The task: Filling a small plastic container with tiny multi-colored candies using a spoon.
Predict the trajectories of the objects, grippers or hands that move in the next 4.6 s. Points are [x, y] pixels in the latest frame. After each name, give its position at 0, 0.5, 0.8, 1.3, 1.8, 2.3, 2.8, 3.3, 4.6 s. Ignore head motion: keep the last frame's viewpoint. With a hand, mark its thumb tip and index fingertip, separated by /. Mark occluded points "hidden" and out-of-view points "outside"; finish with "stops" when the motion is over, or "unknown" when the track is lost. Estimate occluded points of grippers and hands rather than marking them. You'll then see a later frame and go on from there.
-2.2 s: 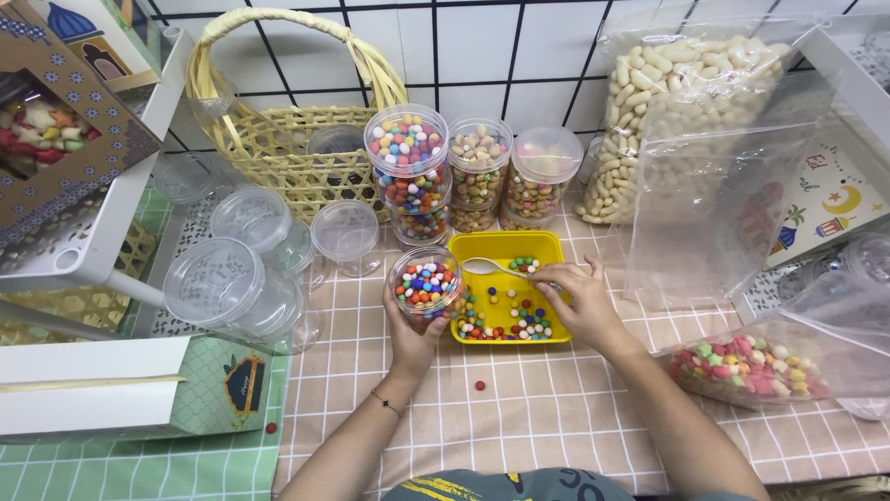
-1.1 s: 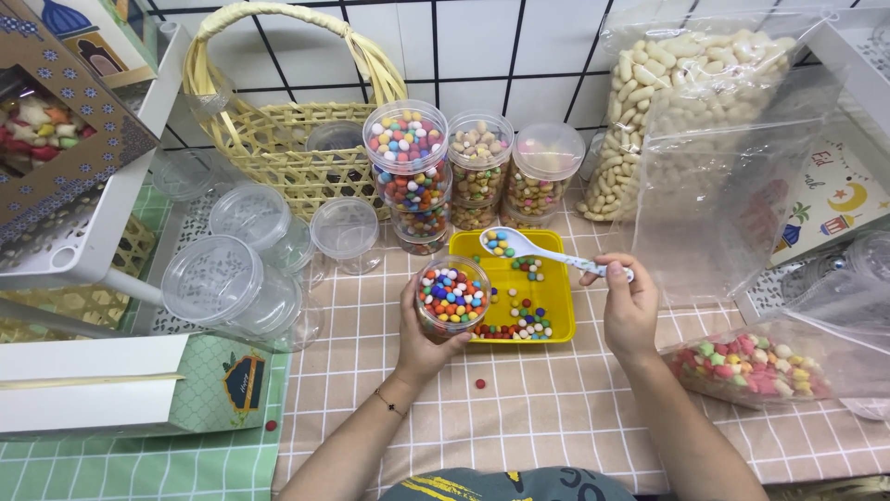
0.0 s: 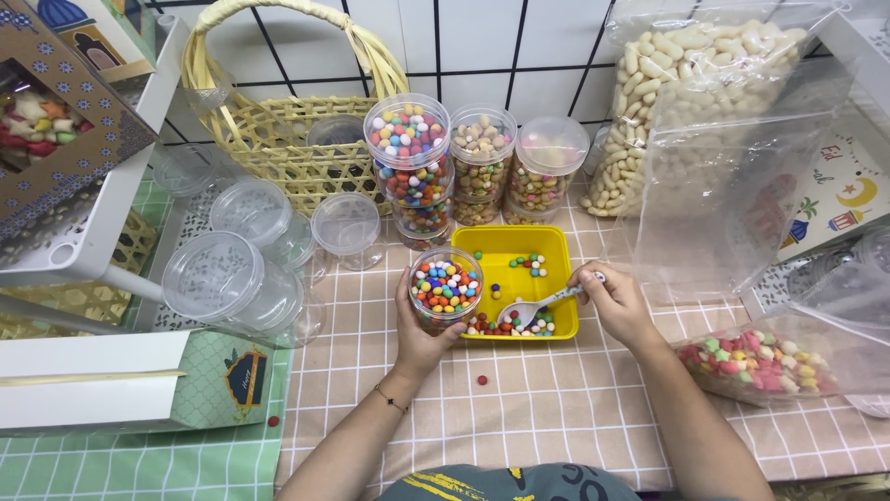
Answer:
white plastic spoon with patterned handle: [548, 301] [566, 267] [556, 259] [556, 249] [519, 282] [536, 294] [562, 260] [557, 248] [563, 269]
right hand: [583, 272]/[569, 288] [634, 250]/[613, 256] [626, 267]/[610, 264] [601, 275]/[585, 268] [549, 287]/[535, 284] [581, 270]/[564, 280] [627, 257]/[607, 260] [604, 273]/[593, 268] [626, 249]/[605, 257]

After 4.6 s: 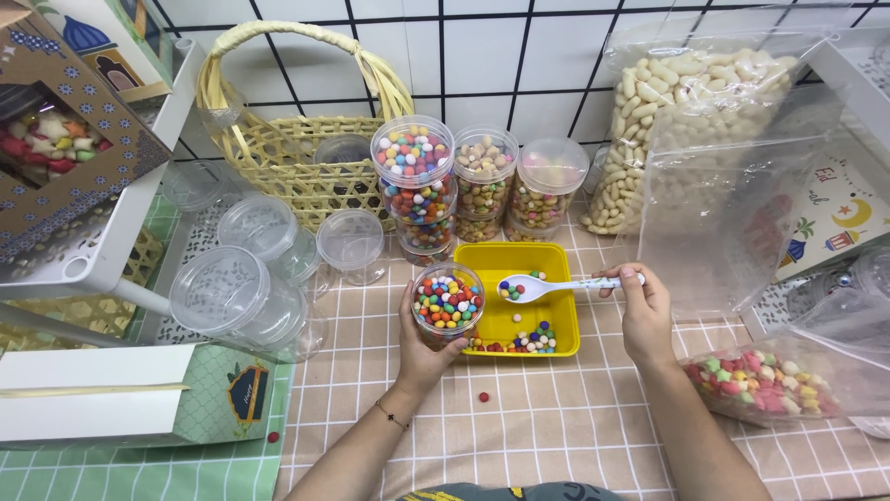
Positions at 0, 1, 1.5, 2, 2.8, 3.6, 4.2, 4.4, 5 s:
small open clear plastic jar of candies: [446, 303] [460, 309] [435, 302] [437, 304] [436, 303] [458, 312] [466, 315] [464, 315] [434, 303]
white plastic spoon with patterned handle: [565, 285] [504, 306] [555, 266] [511, 290] [544, 303] [553, 261] [557, 319] [564, 327] [531, 278]
left hand: [471, 344]/[410, 283] [484, 350]/[426, 282] [461, 343]/[404, 288] [458, 344]/[407, 285] [457, 344]/[406, 284] [479, 355]/[423, 285] [485, 357]/[430, 287] [486, 357]/[429, 288] [457, 345]/[398, 285]
right hand: [626, 266]/[606, 274] [555, 334]/[541, 329] [611, 290]/[594, 279] [550, 302]/[534, 295] [601, 278]/[582, 283] [599, 296]/[587, 287] [566, 326]/[564, 331] [580, 311]/[571, 328] [575, 288]/[561, 282]

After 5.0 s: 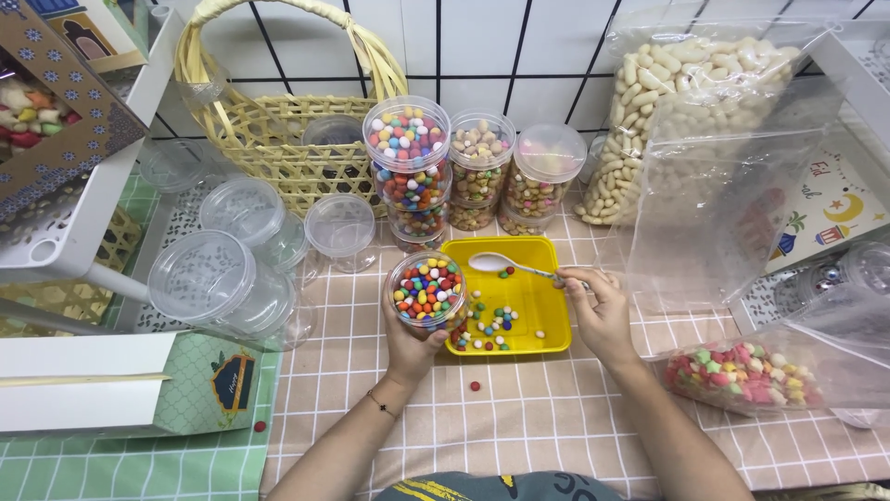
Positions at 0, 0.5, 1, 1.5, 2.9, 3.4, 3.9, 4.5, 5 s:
small open clear plastic jar of candies: [427, 292] [425, 289] [426, 290] [430, 292] [437, 293] [437, 291] [449, 301] [444, 298] [439, 293]
white plastic spoon with patterned handle: [526, 269] [508, 300] [515, 320] [545, 270] [536, 311] [541, 308] [556, 285] [533, 283] [509, 325]
left hand: [450, 336]/[390, 274] [451, 332]/[388, 274] [453, 333]/[389, 274] [456, 333]/[393, 272] [461, 336]/[401, 272] [462, 334]/[401, 271] [468, 347]/[413, 275] [464, 344]/[406, 275] [462, 339]/[402, 274]
right hand: [571, 280]/[556, 273] [551, 291]/[537, 295] [566, 284]/[546, 302] [619, 268]/[595, 266] [575, 274]/[560, 288] [592, 269]/[578, 280] [647, 273]/[620, 275] [586, 282]/[567, 287] [558, 301]/[541, 318]

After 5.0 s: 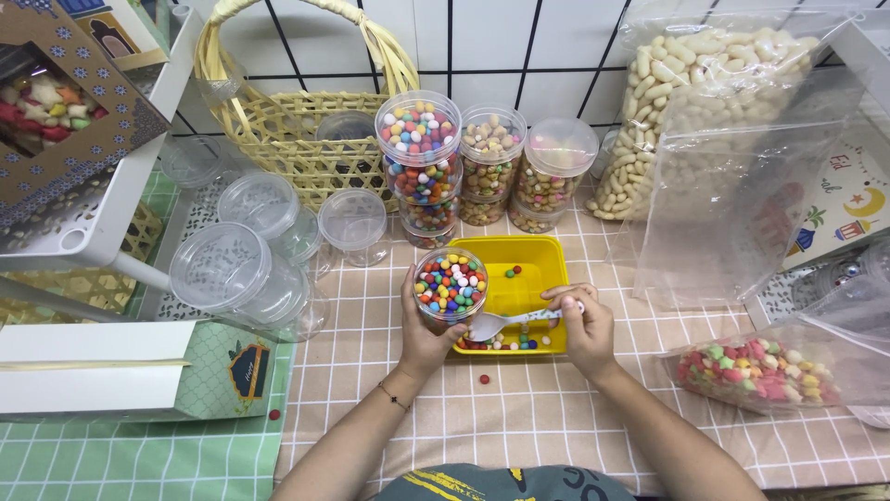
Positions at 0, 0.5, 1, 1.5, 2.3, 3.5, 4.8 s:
white plastic spoon with patterned handle: [519, 319] [560, 281] [513, 319] [539, 304] [521, 267] [535, 317] [565, 271]
right hand: [568, 295]/[550, 312] [624, 266]/[605, 276] [554, 298]/[538, 306] [594, 271]/[576, 284] [585, 301]/[573, 291] [566, 288]/[558, 300] [637, 270]/[614, 269]

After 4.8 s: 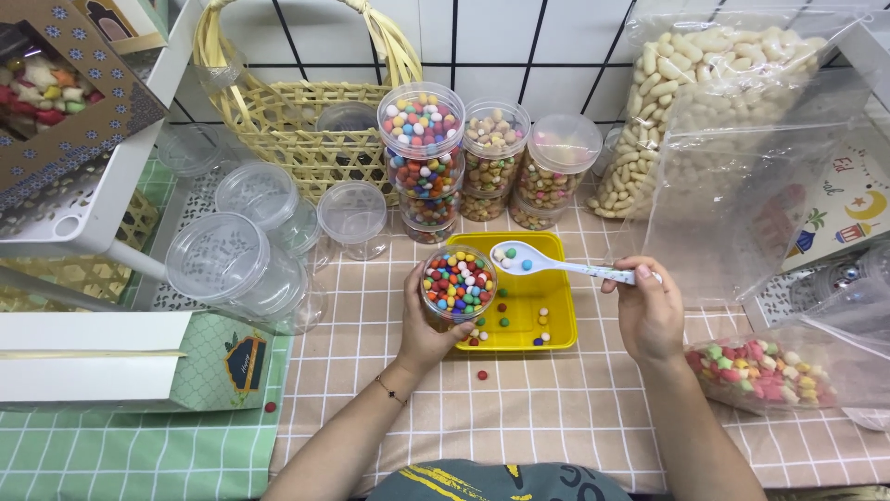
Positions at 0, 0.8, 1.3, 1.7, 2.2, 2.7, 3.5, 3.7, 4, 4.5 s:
small open clear plastic jar of candies: [458, 287] [462, 298] [437, 278] [444, 282] [440, 280] [457, 291] [453, 288] [438, 281] [445, 283] [444, 285]
white plastic spoon with patterned handle: [567, 267] [511, 285] [514, 275] [517, 317] [567, 274] [561, 256] [531, 281] [534, 261] [500, 283] [535, 305]
left hand: [476, 328]/[420, 262] [478, 341]/[429, 265] [464, 316]/[403, 259] [470, 325]/[409, 261] [466, 321]/[407, 260] [478, 333]/[421, 265] [478, 328]/[415, 265] stops
right hand: [640, 267]/[617, 266] [580, 315]/[560, 309] [550, 292]/[539, 286] [557, 299]/[542, 311] [634, 273]/[615, 283] [602, 295]/[587, 291] [562, 295]/[555, 297] [576, 283]/[562, 281] [528, 308]/[519, 298] [576, 291]/[564, 296]

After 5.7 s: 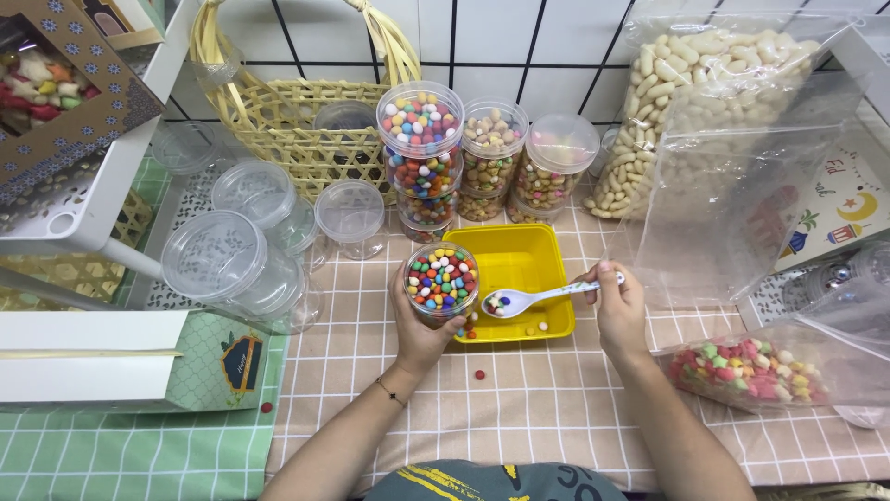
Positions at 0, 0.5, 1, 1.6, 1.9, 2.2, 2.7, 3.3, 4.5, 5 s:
white plastic spoon with patterned handle: [547, 294] [553, 258] [529, 268] [516, 317] [529, 310] [568, 270] [558, 249] [549, 318] [511, 319] [557, 278]
right hand: [605, 261]/[588, 282] [611, 281]/[601, 277] [566, 274]/[556, 267] [556, 301]/[542, 307] [585, 279]/[567, 291] [636, 267]/[617, 268] [596, 281]/[587, 276] [576, 298]/[567, 310] [554, 294]/[540, 308] [633, 267]/[608, 278]

